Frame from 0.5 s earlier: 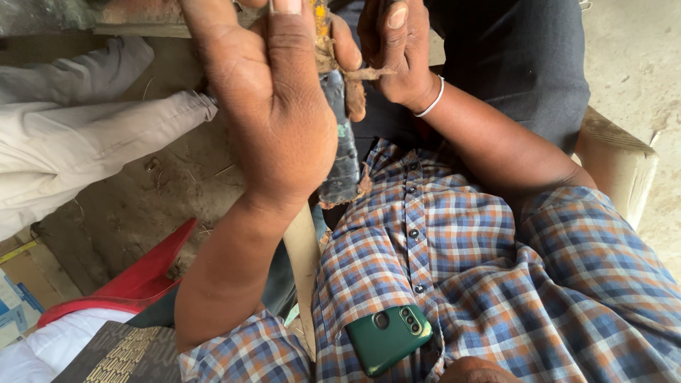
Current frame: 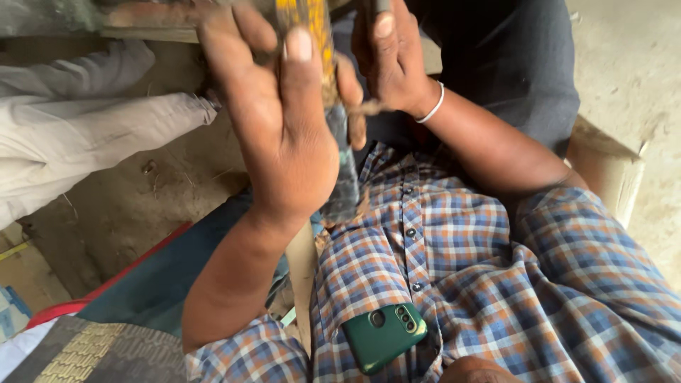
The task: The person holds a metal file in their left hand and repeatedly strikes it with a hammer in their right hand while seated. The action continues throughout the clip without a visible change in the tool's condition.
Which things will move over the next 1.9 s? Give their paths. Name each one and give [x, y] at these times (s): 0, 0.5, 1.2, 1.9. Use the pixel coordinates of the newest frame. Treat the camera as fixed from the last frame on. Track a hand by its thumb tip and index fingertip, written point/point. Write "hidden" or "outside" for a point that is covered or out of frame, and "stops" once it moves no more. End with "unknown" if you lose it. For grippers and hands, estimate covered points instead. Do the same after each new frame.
yellow and black saw blade with wrapped handle: [309, 27] [277, 115] [268, 140] [186, 174]
dark metal rod: [382, 6] [355, 13] [407, 16] [301, 24]
left hand: [299, 38]/[285, 45] [279, 183]/[267, 189] [277, 221]/[261, 218] [209, 261]/[205, 256]
right hand: [385, 23]/[358, 18] [354, 57]/[337, 37] [384, 50]/[355, 21] [323, 80]/[318, 57]

